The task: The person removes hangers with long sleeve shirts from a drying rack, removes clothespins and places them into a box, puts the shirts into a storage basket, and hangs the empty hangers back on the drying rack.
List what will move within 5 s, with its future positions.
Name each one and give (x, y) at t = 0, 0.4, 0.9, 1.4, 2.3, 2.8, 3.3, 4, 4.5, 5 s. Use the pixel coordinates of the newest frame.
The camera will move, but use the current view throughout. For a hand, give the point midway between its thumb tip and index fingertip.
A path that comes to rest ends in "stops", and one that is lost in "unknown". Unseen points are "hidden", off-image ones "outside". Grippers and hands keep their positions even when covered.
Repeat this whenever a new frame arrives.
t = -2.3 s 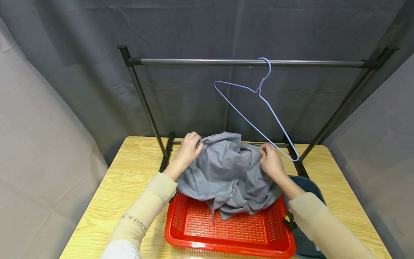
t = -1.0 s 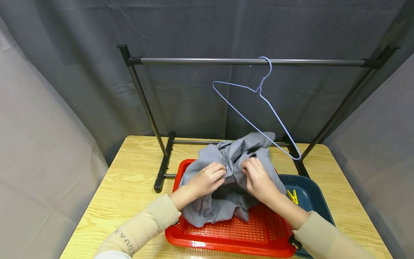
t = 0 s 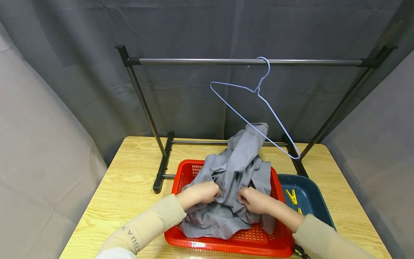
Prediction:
left hand: (218, 195) (218, 198) (218, 201) (222, 203) (225, 161) (231, 164) (233, 167) stops
right hand: (247, 198) (248, 201) (247, 203) (247, 206) (270, 147) (268, 146) (265, 148) (262, 151) (261, 150) (261, 147)

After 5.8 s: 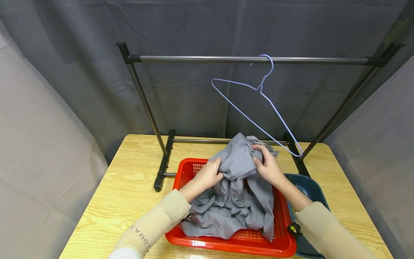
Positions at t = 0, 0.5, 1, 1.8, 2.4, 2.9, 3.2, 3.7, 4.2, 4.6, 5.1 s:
gray long sleeve shirt: (234, 189) (232, 192) (228, 197) (227, 205) stops
left hand: (225, 169) (222, 174) (219, 187) (217, 197) (218, 194) (218, 196) (218, 196) (219, 196) (219, 196) (219, 196) (213, 193)
right hand: (258, 152) (250, 165) (244, 183) (242, 202) (240, 203) (238, 205) (239, 204) (247, 170) (243, 185) (244, 187) (245, 183)

